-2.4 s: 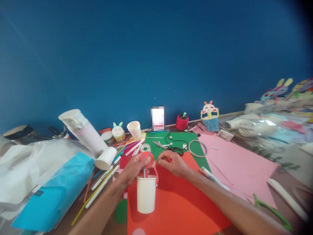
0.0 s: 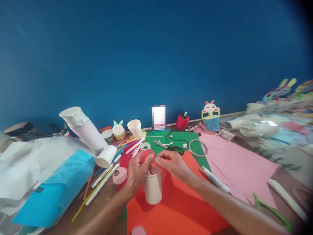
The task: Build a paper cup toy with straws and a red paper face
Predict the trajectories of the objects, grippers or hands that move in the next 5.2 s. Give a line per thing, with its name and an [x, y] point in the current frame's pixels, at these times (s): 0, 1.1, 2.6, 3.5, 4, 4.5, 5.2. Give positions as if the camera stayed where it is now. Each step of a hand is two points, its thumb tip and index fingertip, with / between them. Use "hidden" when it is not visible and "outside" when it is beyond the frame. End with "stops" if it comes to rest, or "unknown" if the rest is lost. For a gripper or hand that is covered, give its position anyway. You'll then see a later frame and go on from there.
white paper cup toy with straw and red paper face: [152, 183] [157, 185] [158, 187] [159, 184] [162, 181] [162, 180] [156, 184]
left hand: [152, 156]/[152, 159] [151, 156]/[153, 160] [154, 158]/[152, 160] [152, 155]/[151, 157] [154, 156]/[150, 163] [156, 161]/[155, 158] [159, 162]/[158, 158]
right hand: [156, 158]/[157, 164] [157, 164]/[158, 167] [158, 166]/[156, 169] [157, 161]/[157, 164] [157, 157]/[160, 160] [159, 155]/[159, 159] [160, 151]/[163, 159]

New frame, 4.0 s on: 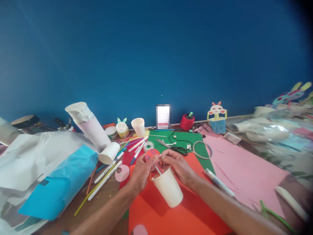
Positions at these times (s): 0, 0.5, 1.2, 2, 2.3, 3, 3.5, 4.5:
white paper cup toy with straw and red paper face: [166, 181] [166, 180] [160, 184] [160, 187] [163, 181] [161, 177] [159, 178] [158, 182]
left hand: [159, 155]/[154, 162] [161, 161]/[159, 157] [163, 162]/[162, 158] [163, 163]/[161, 160] [158, 161]/[160, 156] [152, 153]/[153, 157] [156, 159]/[157, 155] [157, 161]/[158, 156]
right hand: [162, 157]/[164, 160] [163, 155]/[163, 158] [165, 151]/[167, 159] [165, 160]/[167, 163] [167, 153]/[168, 157] [166, 151]/[165, 155] [165, 153]/[164, 155] [163, 156]/[163, 160]

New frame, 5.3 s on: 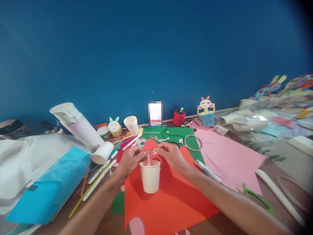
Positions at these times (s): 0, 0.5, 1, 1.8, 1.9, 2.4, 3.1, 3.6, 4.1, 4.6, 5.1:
white paper cup toy with straw and red paper face: [150, 172] [150, 170] [147, 171] [146, 170] [146, 171] [148, 173] [150, 173] [150, 175] [153, 175] stops
left hand: [148, 152]/[146, 155] [143, 147]/[147, 151] [148, 153]/[150, 150] [146, 152]/[149, 150] [146, 151]/[149, 150] [149, 153]/[151, 154] [151, 158]/[153, 149] [153, 160]/[154, 151] [153, 159]/[154, 152] [153, 158]/[155, 158] [151, 158]/[151, 162]
right hand: [156, 149]/[156, 151] [156, 148]/[156, 151] [157, 147]/[154, 144] [158, 147]/[157, 146] [158, 147]/[157, 147] [154, 151]/[155, 155] [154, 151]/[157, 155] [154, 153]/[158, 156] [156, 152]/[159, 157] [157, 150]/[160, 156] [154, 153]/[154, 155]

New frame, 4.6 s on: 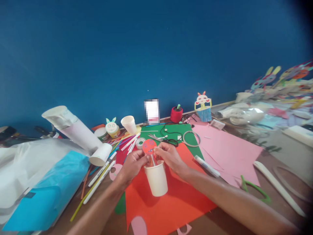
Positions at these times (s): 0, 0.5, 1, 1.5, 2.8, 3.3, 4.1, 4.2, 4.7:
left hand: [151, 157]/[153, 156] [150, 157]/[150, 161] [147, 155]/[151, 152] [149, 156]/[149, 155] [148, 153]/[148, 151] [148, 153]/[148, 148] [146, 157]/[147, 156] stops
right hand: [155, 149]/[158, 154] [152, 152]/[153, 153] [153, 150]/[152, 150] [152, 151]/[151, 150] [153, 149]/[152, 149] [153, 150]/[152, 148] [153, 153]/[151, 151] stops

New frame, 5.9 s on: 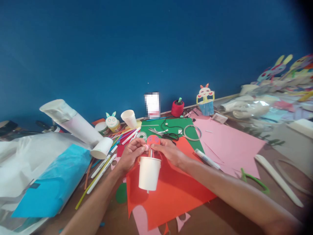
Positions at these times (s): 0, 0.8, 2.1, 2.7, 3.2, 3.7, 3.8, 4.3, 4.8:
white paper cup toy with straw and red paper face: [150, 167] [151, 166] [150, 166] [148, 167] [147, 162] [146, 160] [145, 159] [146, 160] [150, 171]
left hand: [147, 148]/[145, 145] [146, 147]/[145, 146] [146, 146]/[147, 140] [146, 146]/[145, 151] [142, 143]/[140, 148] [139, 142]/[139, 146] [139, 141]/[138, 146] [139, 141]/[138, 148] [145, 146]/[148, 148]
right hand: [151, 146]/[151, 148] [152, 145]/[150, 145] [151, 145]/[150, 143] [151, 142]/[149, 143] [157, 133]/[151, 135] [158, 136]/[158, 138] [159, 135]/[158, 138] [158, 133]/[155, 139] [154, 142]/[158, 151]

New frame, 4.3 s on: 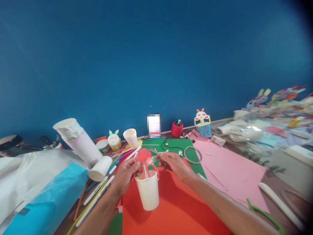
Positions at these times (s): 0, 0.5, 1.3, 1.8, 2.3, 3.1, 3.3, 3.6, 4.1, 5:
white paper cup toy with straw and red paper face: [148, 184] [151, 198] [151, 182] [154, 185] [154, 191] [159, 193] [159, 193] [157, 194] [156, 194] [151, 181]
left hand: [141, 162]/[140, 169] [147, 168]/[150, 170] [142, 162]/[145, 157] [144, 165]/[149, 160] [146, 165]/[146, 168] [148, 166]/[148, 169] [148, 166]/[148, 169] [149, 166]/[147, 173] [141, 159]/[150, 165] [142, 164]/[143, 165]
right hand: [160, 155]/[156, 160] [156, 164]/[160, 174] [160, 156]/[160, 162] [154, 167]/[155, 172] [152, 167]/[152, 169] [153, 167]/[154, 171] [153, 167]/[155, 171] [153, 168]/[152, 170] [154, 165]/[157, 170] [158, 160]/[154, 156]

